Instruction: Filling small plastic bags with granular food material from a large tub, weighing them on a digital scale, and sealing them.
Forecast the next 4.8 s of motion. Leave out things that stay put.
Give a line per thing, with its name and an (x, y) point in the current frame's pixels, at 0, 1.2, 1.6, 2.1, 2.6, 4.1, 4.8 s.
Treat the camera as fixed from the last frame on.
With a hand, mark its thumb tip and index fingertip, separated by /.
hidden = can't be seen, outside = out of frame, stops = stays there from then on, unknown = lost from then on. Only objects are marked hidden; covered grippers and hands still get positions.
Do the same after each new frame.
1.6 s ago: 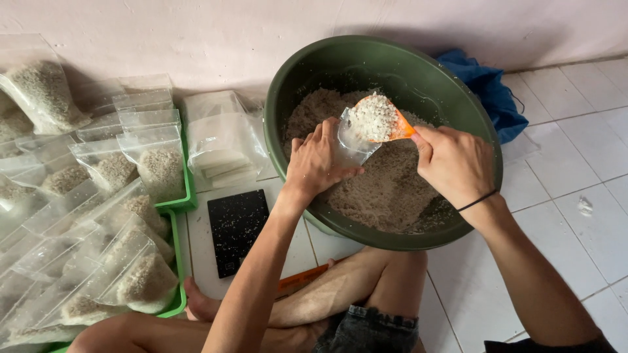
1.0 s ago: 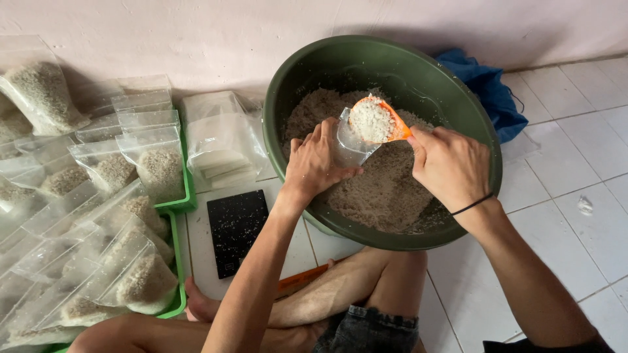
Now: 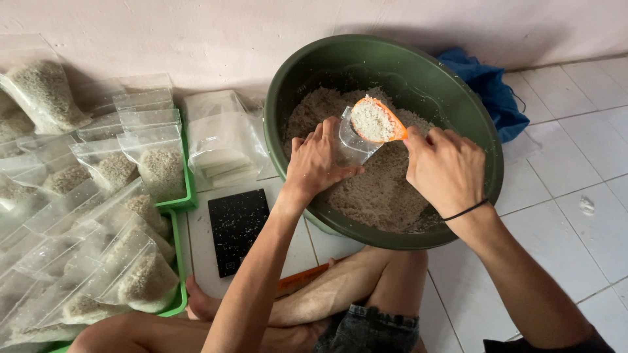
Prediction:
orange plastic scoop: (394, 126) (386, 126) (400, 143) hidden hidden (386, 147) (387, 176)
clear zip bag of granules: (354, 146) (355, 146) (357, 142) (338, 147) (340, 155) (338, 148) (340, 147)
left hand: (358, 173)/(336, 123) (360, 172)/(335, 124) (365, 148)/(337, 130) (317, 129)/(321, 130) (309, 151)/(317, 151) (308, 145)/(310, 146) (310, 144)/(310, 145)
right hand: (414, 138)/(414, 134) (410, 140)/(408, 138) (409, 155)/(417, 153) (355, 152)/(358, 153) (367, 150)/(369, 153) (400, 156)/(403, 156) (405, 176)/(409, 185)

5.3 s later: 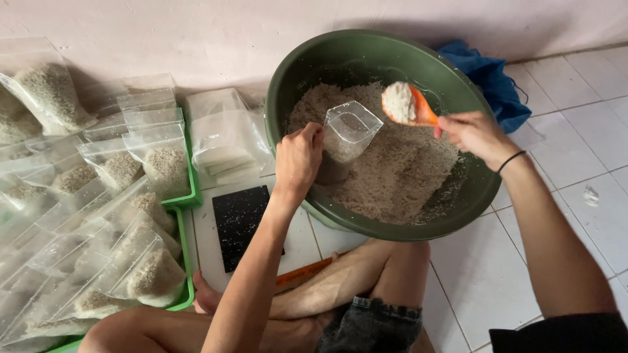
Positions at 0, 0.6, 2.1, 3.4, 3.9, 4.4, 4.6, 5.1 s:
orange plastic scoop: (422, 111) (395, 103) (404, 159) (399, 175) stops
clear zip bag of granules: (347, 136) (345, 138) (346, 137) (301, 87) (228, 216) (243, 220) (249, 219) (257, 215)
left hand: (319, 135)/(318, 136) (317, 135)/(318, 135) (317, 137)/(316, 136) (249, 75)/(249, 62) (201, 214)/(204, 209) (221, 226)/(223, 221) (223, 231)/(224, 220) (230, 244)/(228, 232)
right hand: (440, 115)/(436, 132) (414, 112)/(412, 117) (421, 156)/(431, 164) (349, 70)/(361, 66) (245, 203)/(250, 203) (267, 211)/(265, 207) (277, 220)/(275, 211) (287, 231)/(282, 221)

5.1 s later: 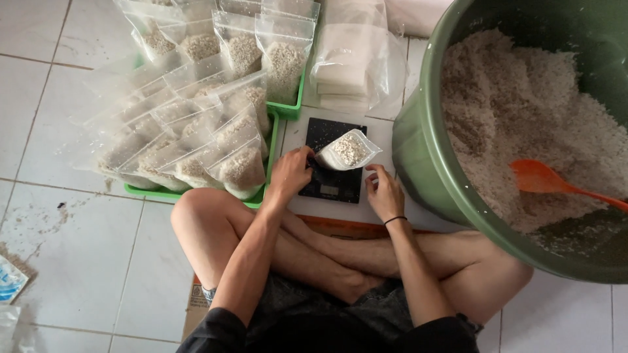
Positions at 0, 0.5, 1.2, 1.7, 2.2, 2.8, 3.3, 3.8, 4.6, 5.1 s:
left hand: (309, 169)/(311, 157) (309, 174)/(309, 160) (354, 174)/(350, 137) (349, 156)/(346, 150) (343, 145)/(337, 141) (335, 139)/(330, 136) (334, 135)/(331, 136) (332, 138)/(329, 134) (341, 150)/(338, 141) (345, 150)/(340, 149)
right hand: (369, 182)/(368, 170) (368, 183)/(366, 172) (350, 171)/(364, 138) (353, 158)/(362, 152) (368, 146)/(372, 143) (366, 142)/(371, 139) (368, 145)/(372, 144) (373, 143)/(376, 145) (345, 151)/(363, 138) (346, 151)/(370, 138)

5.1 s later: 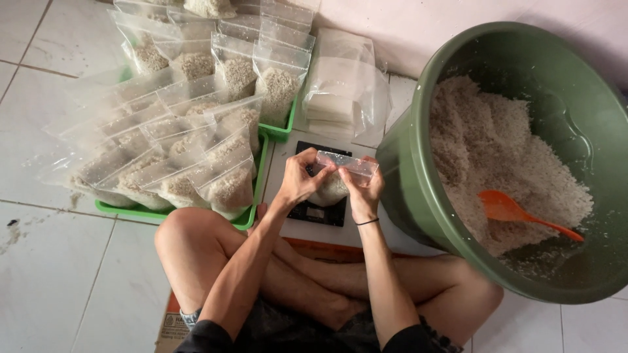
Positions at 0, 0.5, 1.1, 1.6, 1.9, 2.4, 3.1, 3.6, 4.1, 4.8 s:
clear zip bag of granules: (334, 180) (331, 180) (333, 176) (334, 177) (331, 176) (330, 175) (323, 177) (320, 180) (322, 183) (321, 162)
left hand: (337, 169)/(332, 168) (338, 171)/(334, 169) (327, 165)/(323, 161) (331, 164)/(328, 163) (323, 164)/(318, 162) (322, 163)/(316, 160) (317, 166)/(313, 159) (324, 169)/(318, 167) (325, 168)/(317, 164) (329, 190)/(297, 147)
right hand: (337, 170)/(358, 159) (341, 171)/(366, 157) (349, 168)/(373, 157) (349, 166)/(376, 159) (353, 165)/(379, 159) (357, 166)/(381, 165) (336, 165)/(367, 154) (342, 167)/(361, 158) (346, 173)/(348, 173) (357, 177)/(361, 163)

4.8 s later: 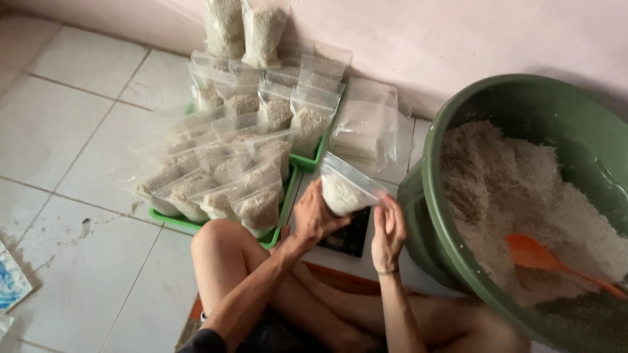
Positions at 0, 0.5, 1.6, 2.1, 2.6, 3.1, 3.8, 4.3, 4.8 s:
clear zip bag of granules: (344, 189) (313, 38) (302, 21) (305, 36) stops
empty clear zip bag: hidden hidden hidden hidden hidden (361, 148) (355, 168) (339, 177) (337, 183)
left hand: (351, 217)/(324, 175) (322, 76)/(293, 36) (304, 47)/(301, 44) (361, 132)/(361, 137) (357, 142)/(363, 134) (365, 164)/(360, 175) (350, 200)/(352, 195) (354, 217)/(348, 204) (358, 214)/(355, 194)
right hand: (375, 205)/(381, 192) (361, 220)/(365, 210) (355, 214)/(358, 204) (349, 215)/(351, 206) (347, 221)/(347, 214) (353, 214)/(350, 209) (346, 208)/(360, 185) (335, 220)/(354, 194) (355, 213)/(356, 205)

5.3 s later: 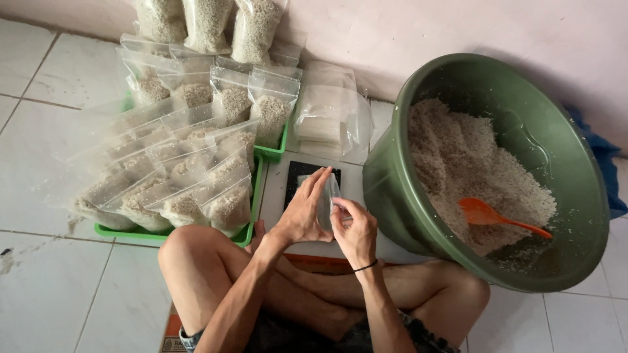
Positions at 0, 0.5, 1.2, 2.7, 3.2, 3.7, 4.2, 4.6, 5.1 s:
left hand: (329, 236)/(329, 167) (342, 237)/(337, 176) (326, 200)/(326, 194) (316, 217)/(310, 154) (323, 209)/(318, 166) (333, 202)/(321, 157) (314, 199)/(313, 162) (307, 171)/(312, 173) (305, 174)/(309, 174)
right hand: (335, 207)/(333, 201) (343, 204)/(342, 198) (331, 207)/(324, 200) (357, 199)/(351, 189) (359, 204)/(350, 192) (355, 205)/(346, 191) (364, 203)/(355, 189) (361, 206)/(352, 193) (361, 208)/(349, 195)

